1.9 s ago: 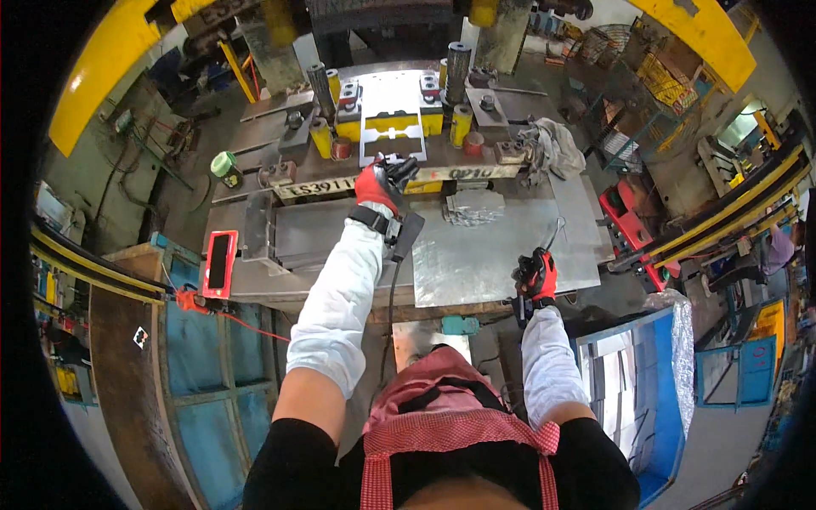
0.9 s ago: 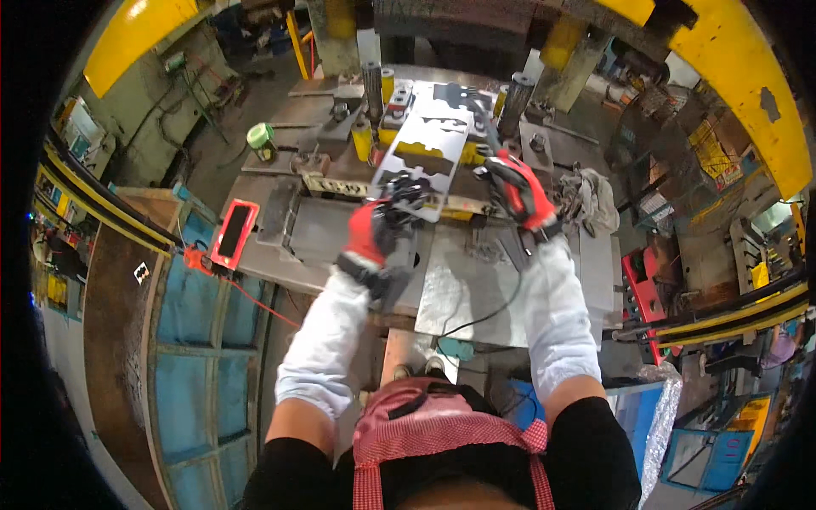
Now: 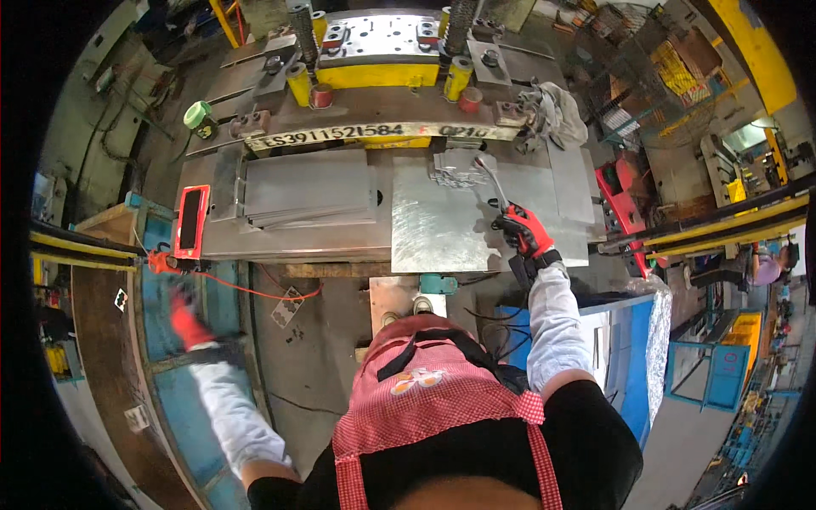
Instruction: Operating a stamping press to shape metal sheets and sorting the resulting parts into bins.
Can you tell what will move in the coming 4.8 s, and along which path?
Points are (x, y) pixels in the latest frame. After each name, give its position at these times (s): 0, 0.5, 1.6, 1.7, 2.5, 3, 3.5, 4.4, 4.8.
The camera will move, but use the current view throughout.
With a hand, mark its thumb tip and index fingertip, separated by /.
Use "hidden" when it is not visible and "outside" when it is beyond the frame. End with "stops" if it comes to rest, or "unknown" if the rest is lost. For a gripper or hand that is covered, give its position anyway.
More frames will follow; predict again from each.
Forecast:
red-handled tongs: (496, 190) (548, 224) (536, 206) stops
stack of stamped metal parts: (460, 168) (460, 168) (455, 172) (451, 172) (451, 179) (413, 226) (394, 251) (387, 253) (389, 262)
left hand: (176, 293)/(180, 284) (381, 272)/(373, 261) (461, 157)/(444, 144) (463, 158)/(444, 144) (444, 178)/(425, 162) (405, 231)/(382, 211) (369, 257)/(379, 254) (369, 262)/(374, 250) (359, 260)/(377, 251)
right hand: (503, 215)/(499, 218) (537, 248)/(542, 235) (475, 159)/(481, 157) (476, 159)/(481, 157) (459, 172)/(459, 172) (422, 208)/(428, 197) (397, 230)/(403, 215) (393, 240)/(398, 223) (405, 240)/(408, 226)

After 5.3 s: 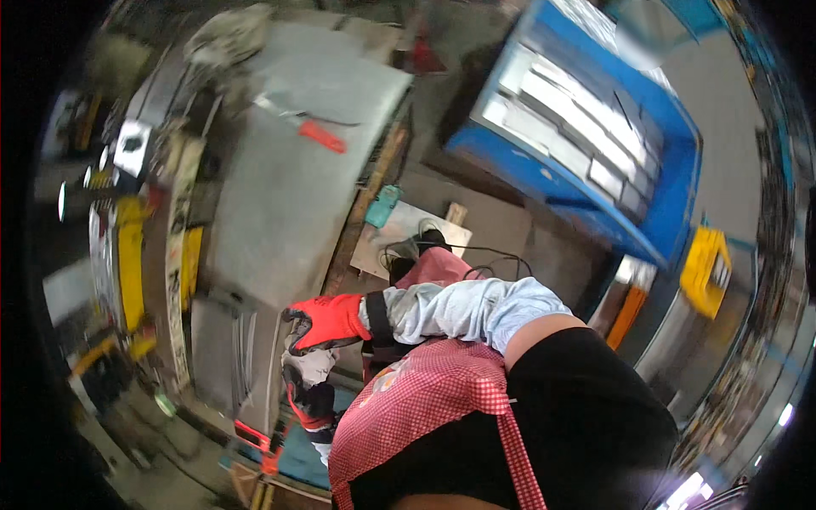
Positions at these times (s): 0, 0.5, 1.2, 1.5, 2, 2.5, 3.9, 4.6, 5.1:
stack of stamped metal parts: (307, 363) (356, 287) (471, 252) (553, 263) (632, 271) (664, 266) (719, 291) (715, 287) (715, 281)
left hand: (311, 379)/(294, 362) (329, 303)/(334, 275) (458, 256)/(463, 240) (559, 257)/(554, 248) (639, 258)/(632, 259) (670, 254)/(661, 256) (725, 287)/(723, 285) (718, 283)/(718, 282) (719, 275)/(718, 274)
right hand: (304, 349)/(291, 312) (378, 275)/(378, 248) (495, 250)/(497, 224) (567, 264)/(559, 237) (642, 274)/(633, 261) (672, 274)/(667, 264) (717, 298)/(717, 292) (716, 294)/(712, 287) (715, 289)/(712, 281)

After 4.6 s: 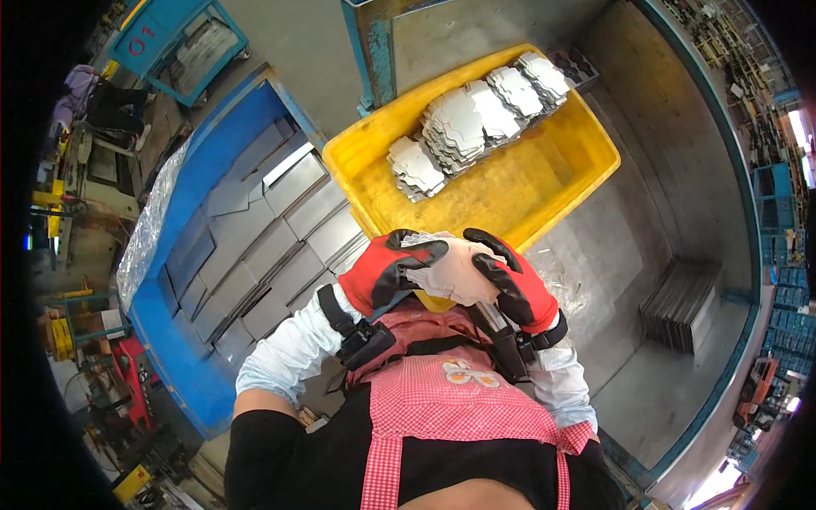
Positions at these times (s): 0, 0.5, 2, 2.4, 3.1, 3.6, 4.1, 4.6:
stack of stamped metal parts: (453, 268) (444, 240) (430, 198) (416, 180) (418, 179) (414, 164) (418, 160) (418, 153)
left hand: (431, 268)/(443, 245) (422, 235)/(434, 216) (417, 174)/(429, 175) (410, 149)/(419, 159) (398, 185)/(402, 147) (385, 134)/(403, 135) (402, 175)/(403, 150) (424, 176)/(410, 158)
right hand: (482, 262)/(474, 237) (470, 249)/(462, 218) (451, 210)/(438, 189) (432, 190)/(423, 176) (428, 188)/(425, 175) (422, 174)/(425, 163) (420, 180)/(426, 159) (430, 181)/(421, 164)

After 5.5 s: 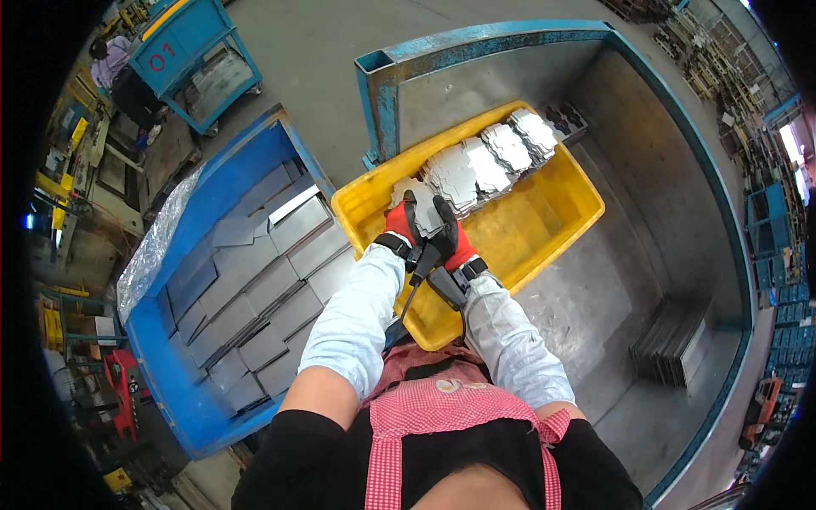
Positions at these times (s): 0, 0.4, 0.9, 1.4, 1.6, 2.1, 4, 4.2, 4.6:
left hand: (420, 203)/(416, 206) (405, 192)/(405, 189) (293, 278)/(276, 257) (322, 389)/(301, 378) (322, 416)/(299, 408) (340, 466)/(340, 464) (402, 496)/(398, 494) (402, 498)/(396, 496) (451, 502)/(449, 504)
right hand: (443, 201)/(426, 194) (449, 197)/(426, 198) (507, 267)/(510, 239) (469, 272)/(476, 254) (467, 269)/(475, 252) (458, 261)/(466, 251) (398, 264)/(413, 243) (298, 329)/(290, 305) (286, 419)/(281, 413)

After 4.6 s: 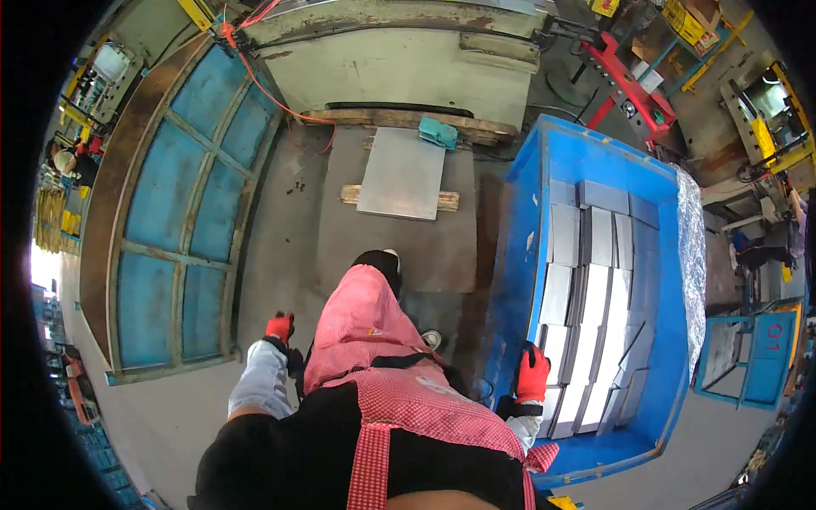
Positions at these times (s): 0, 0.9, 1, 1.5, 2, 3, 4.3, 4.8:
left hand: (291, 325)/(290, 318) (290, 207)/(292, 204) (293, 221)/(294, 220) (307, 211)/(306, 211) (323, 155)/(323, 163) (332, 182)/(329, 193) (547, 289)/(559, 277) (567, 308)/(566, 303)
right hand: (525, 354)/(530, 345) (505, 190)/(517, 202) (505, 177)/(516, 191) (519, 139)/(526, 147) (517, 280)/(521, 282) (515, 369)/(515, 383) (515, 425)/(508, 427) (554, 414)/(551, 409)

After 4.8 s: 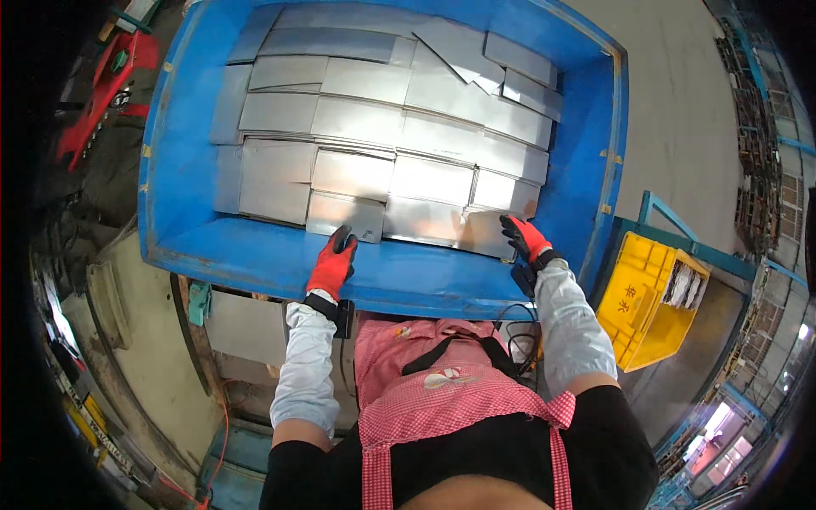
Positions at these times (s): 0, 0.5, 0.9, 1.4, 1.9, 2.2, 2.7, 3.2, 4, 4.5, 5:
bunch of rectangular metal sheets: (440, 136) (440, 136) (440, 136) (440, 136) (440, 136) (442, 107) (441, 110) (442, 110) (437, 110) (437, 112) (436, 119)
left hand: (355, 239)/(351, 229) (414, 188)/(411, 185) (435, 162)/(435, 161) (432, 132)/(439, 133) (418, 117)/(431, 115) (444, 119)/(453, 117) (441, 116)/(453, 117) (442, 116)/(453, 118) (439, 123)/(445, 122) (440, 124)/(446, 123) (434, 132)/(440, 128)
right hand: (508, 224)/(501, 217) (490, 178)/(481, 184) (481, 148)/(479, 148) (474, 109)/(491, 98) (446, 108)/(463, 90) (470, 119)/(497, 116) (473, 119)/(489, 116) (469, 122)/(488, 117) (460, 104)/(474, 91) (463, 100)/(476, 92) (463, 107)/(473, 95)

